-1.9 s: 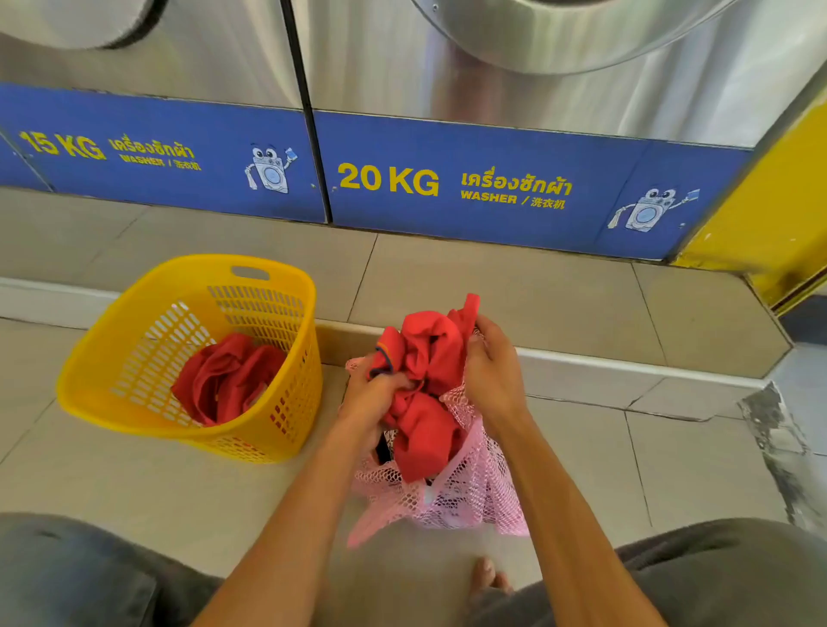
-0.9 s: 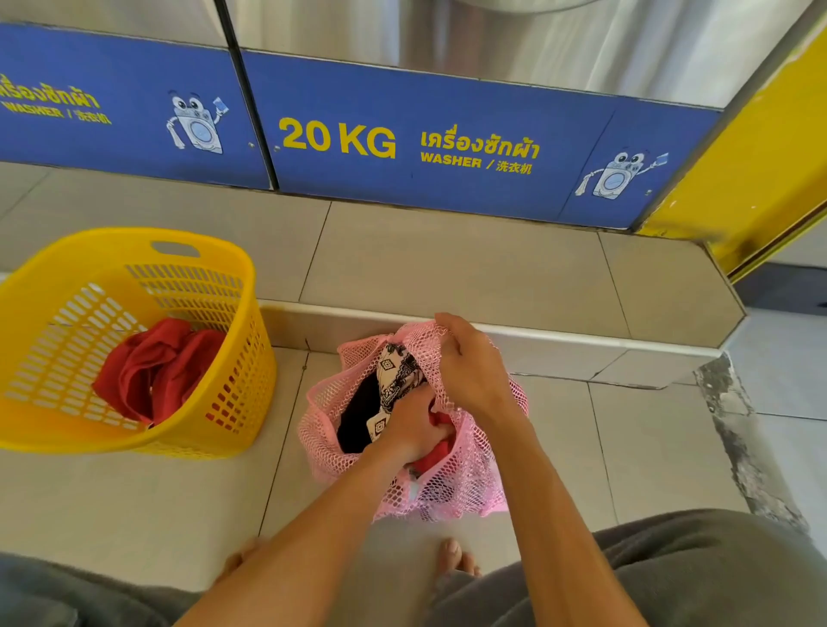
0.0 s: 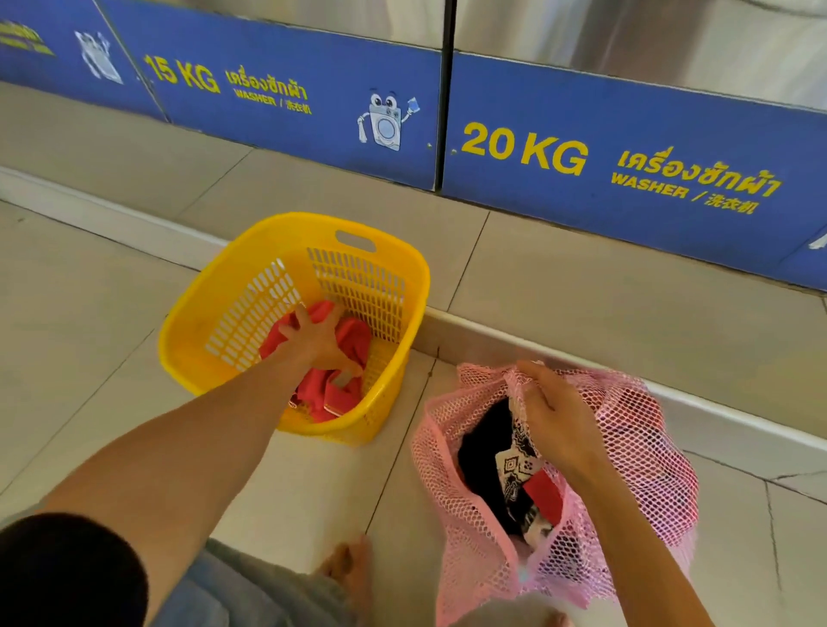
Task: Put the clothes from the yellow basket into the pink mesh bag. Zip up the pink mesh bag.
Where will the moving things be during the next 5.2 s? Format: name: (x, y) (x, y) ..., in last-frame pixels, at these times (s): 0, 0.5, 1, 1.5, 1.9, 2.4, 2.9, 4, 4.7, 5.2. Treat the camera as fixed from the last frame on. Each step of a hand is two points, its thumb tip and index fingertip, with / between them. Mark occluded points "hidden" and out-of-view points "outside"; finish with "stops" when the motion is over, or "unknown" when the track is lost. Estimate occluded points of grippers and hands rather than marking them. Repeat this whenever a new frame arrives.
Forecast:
red shirt with white trim: (318, 362) (333, 369) (325, 337) (422, 277) (567, 441) (568, 459) (548, 467) (527, 448) stops
pink mesh laundry bag: (553, 485) (546, 475) (552, 484) (573, 511) (585, 541) (596, 493) (581, 509) (559, 491) (552, 488) (552, 490)
left hand: (360, 375)/(339, 302) (339, 365)/(346, 328) (337, 323)/(326, 300) (388, 277)/(390, 213) (567, 428)/(570, 392) (590, 474)/(615, 422) (564, 488)/(584, 424) (521, 370)/(513, 380) (514, 341)/(513, 359) (513, 342)/(501, 351)
right hand: (529, 382)/(518, 359) (528, 383)/(513, 357) (543, 386)/(530, 360) (618, 394)/(598, 361) (662, 406)/(647, 374) (650, 405)/(634, 368) (632, 427)/(615, 394) (568, 361)/(548, 351) (519, 353)/(515, 346) (522, 346)/(522, 347)

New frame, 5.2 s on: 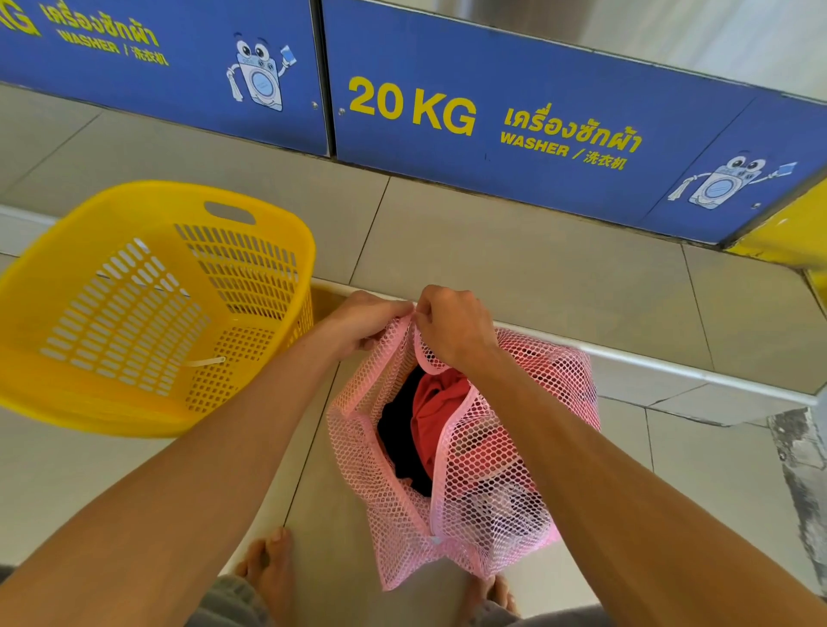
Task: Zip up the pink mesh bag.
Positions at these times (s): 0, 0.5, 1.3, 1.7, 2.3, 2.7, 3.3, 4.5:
pink mesh laundry bag: (459, 449) (468, 437) (482, 452) (479, 449) (475, 440) (478, 437) (461, 434) (450, 440)
left hand: (414, 309)/(403, 320) (386, 291)/(377, 301) (446, 344)/(432, 369) (412, 327)/(414, 341) (408, 345)/(408, 351) (427, 415)/(420, 418) (374, 400)/(372, 410) (438, 406)/(376, 376)
right hand: (420, 311)/(423, 313) (444, 316)/(440, 316) (451, 350)/(443, 352) (444, 406)/(436, 411) (440, 468)/(437, 471) (441, 450)/(430, 456) (433, 461)/(425, 468) (493, 416)/(563, 402)

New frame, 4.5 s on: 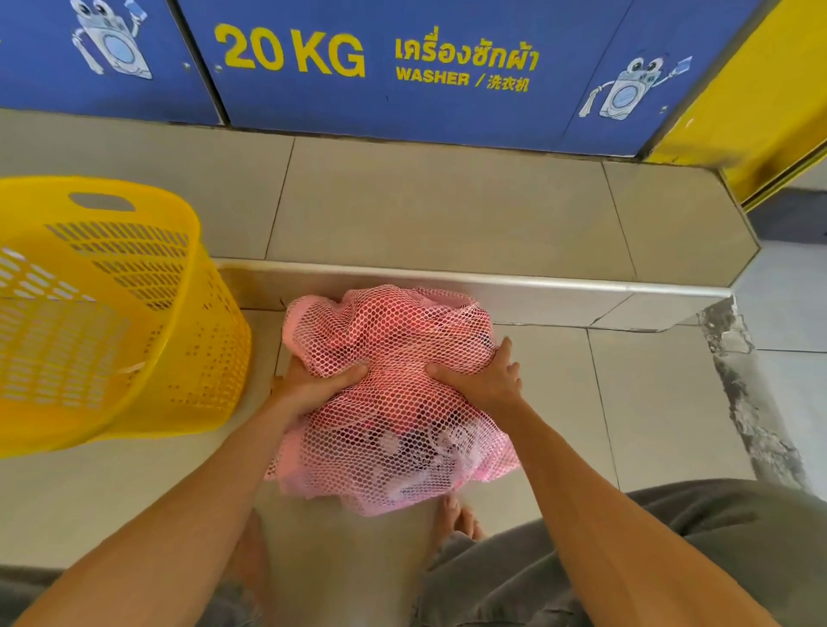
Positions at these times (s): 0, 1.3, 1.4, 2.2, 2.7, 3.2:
pink mesh laundry bag: (393, 394) (410, 140) (417, 111) (423, 167) (427, 177) (424, 169)
left hand: (370, 364)/(314, 347) (359, 98)/(328, 74) (369, 72)/(335, 54) (425, 171)/(400, 111) (396, 180)/(403, 130) (392, 198)/(393, 131)
right hand: (426, 363)/(501, 338) (491, 60)/(545, 46) (488, 46)/(544, 29) (435, 158)/(464, 111) (457, 159)/(494, 146) (424, 217)/(444, 139)

